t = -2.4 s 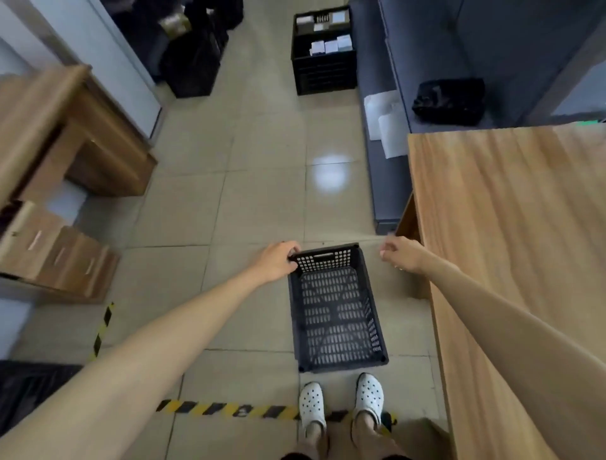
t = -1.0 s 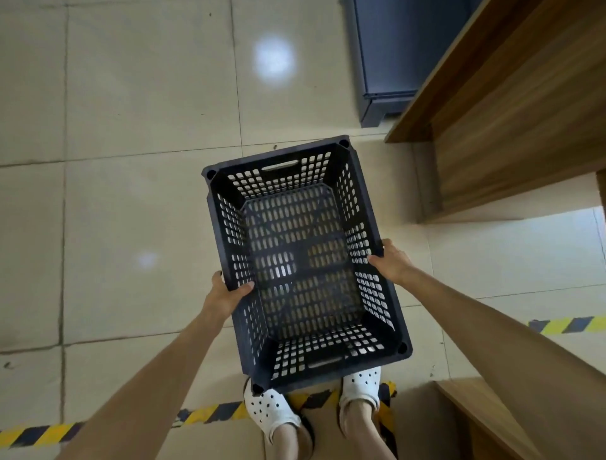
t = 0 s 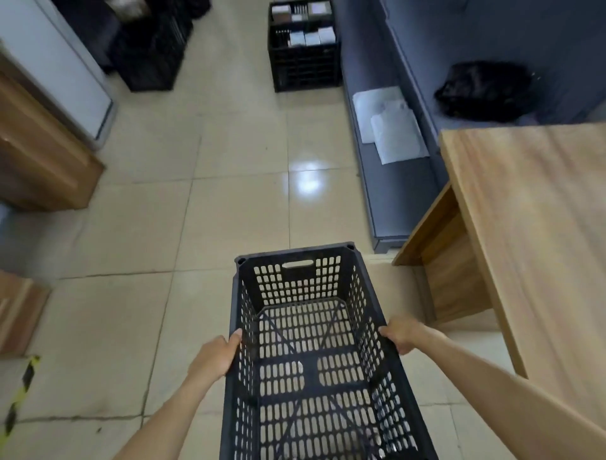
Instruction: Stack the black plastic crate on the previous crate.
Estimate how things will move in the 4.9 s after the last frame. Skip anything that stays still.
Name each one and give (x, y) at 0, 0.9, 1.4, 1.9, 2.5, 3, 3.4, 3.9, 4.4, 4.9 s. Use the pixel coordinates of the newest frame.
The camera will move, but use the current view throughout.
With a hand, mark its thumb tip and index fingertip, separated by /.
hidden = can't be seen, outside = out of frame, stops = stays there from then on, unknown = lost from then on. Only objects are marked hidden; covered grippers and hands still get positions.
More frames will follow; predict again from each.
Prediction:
black plastic crate: (317, 365) (23, 391) outside outside outside outside hidden hidden hidden hidden
left hand: (240, 327)/(233, 355) outside outside unknown
right hand: (379, 330)/(384, 341) (182, 96)/(234, 156) outside/(32, 136) outside outside unknown

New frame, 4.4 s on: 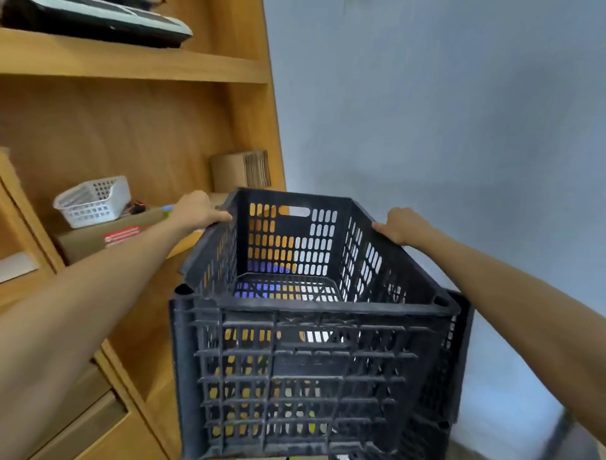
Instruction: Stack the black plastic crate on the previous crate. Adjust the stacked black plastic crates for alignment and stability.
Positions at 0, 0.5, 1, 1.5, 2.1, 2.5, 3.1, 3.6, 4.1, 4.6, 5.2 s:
black plastic crate: (308, 318) (348, 273) (391, 281) (393, 291) (390, 287) (387, 283) (400, 294) (399, 288) (392, 290) (396, 289) (426, 287)
black plastic crate: (445, 365) (445, 365) (445, 365) (445, 365) (445, 365) (445, 365) (445, 365) (445, 365) (445, 365) (445, 365) (412, 396)
black plastic crate: (421, 444) (421, 444) (421, 444) (421, 444) (421, 444) (421, 444) (421, 444) (421, 444) (421, 444) (421, 444) (505, 430)
left hand: (232, 219)/(208, 228) (304, 195)/(290, 205) (356, 218)/(344, 220) (356, 222)/(352, 228) (349, 250)/(353, 230) (333, 255)/(341, 240) (336, 260)/(344, 245) (431, 297)/(416, 321) (426, 304)/(407, 323) (511, 320)/(480, 277) (504, 302)/(466, 287)
right hand: (374, 223)/(395, 234) (422, 213)/(433, 225) (479, 237)/(487, 249) (473, 246)/(492, 260) (463, 285)/(481, 274) (460, 293)/(459, 267) (476, 291)/(487, 267) (475, 309)/(456, 279) (476, 291)/(463, 276) (490, 292)/(478, 258) (491, 285)/(484, 270)

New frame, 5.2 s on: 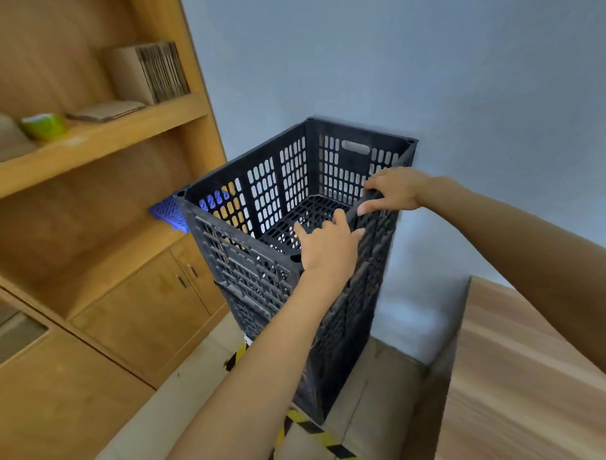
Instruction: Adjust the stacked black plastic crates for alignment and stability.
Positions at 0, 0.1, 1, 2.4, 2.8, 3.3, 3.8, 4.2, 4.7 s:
black plastic crate: (294, 213) (295, 214) (300, 227) (289, 295) (295, 287) (295, 282) (290, 255) (298, 242) (298, 225)
black plastic crate: (265, 318) (336, 312) (318, 321) (299, 387) (304, 386) (301, 381) (291, 356) (294, 340) (293, 324)
black plastic crate: (336, 346) (338, 350) (309, 374) outside outside outside (220, 396) (228, 366) (232, 341)
black plastic crate: (336, 379) (338, 381) (309, 409) outside outside outside (206, 418) (215, 385) (220, 356)
left hand: (360, 229)/(334, 213) (359, 228)/(334, 211) (331, 243)/(313, 223) (224, 267)/(212, 277) (238, 247)/(206, 281) (229, 235)/(204, 272) (245, 205)/(219, 233) (250, 194)/(237, 215) (256, 169)/(242, 194)
right hand: (356, 211)/(371, 195) (357, 211)/(373, 197) (337, 225)/(367, 215) (239, 290)/(304, 304) (312, 289)/(342, 259) (303, 286)/(344, 231) (301, 259)/(343, 218) (307, 261)/(339, 255) (299, 236)/(332, 233)

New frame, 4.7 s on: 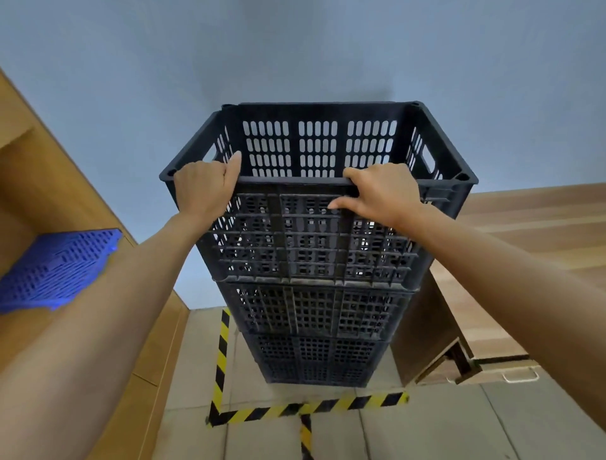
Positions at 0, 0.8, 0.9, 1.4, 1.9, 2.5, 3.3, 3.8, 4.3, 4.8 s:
black plastic crate: (317, 194) (340, 176) (332, 177) (319, 171) (339, 161) (329, 162) (321, 183) (319, 159) (322, 183) (324, 164)
black plastic crate: (315, 310) (337, 279) (330, 283) (320, 277) (344, 258) (338, 261) (319, 287) (315, 262) (315, 286) (317, 271)
black plastic crate: (315, 350) (337, 315) (332, 316) (322, 310) (346, 288) (344, 290) (318, 320) (312, 300) (315, 317) (317, 310)
black plastic crate: (315, 374) (337, 338) (333, 336) (324, 329) (347, 306) (347, 309) (318, 338) (311, 321) (314, 336) (315, 335)
left hand: (233, 153)/(219, 192) (278, 149)/(264, 186) (264, 147)/(248, 185) (245, 136)/(232, 172) (272, 138)/(266, 173) (250, 139)/(243, 168) (264, 180)/(240, 200) (272, 148)/(250, 164) (269, 181)/(242, 198) (272, 153)/(248, 165)
right hand: (329, 203)/(356, 187) (363, 179)/(375, 156) (350, 184)/(361, 161) (330, 178)/(337, 140) (358, 164)/(372, 147) (341, 171)/(360, 157) (341, 186)/(365, 189) (339, 146)/(349, 144) (349, 180)/(367, 183) (343, 149)/(359, 152)

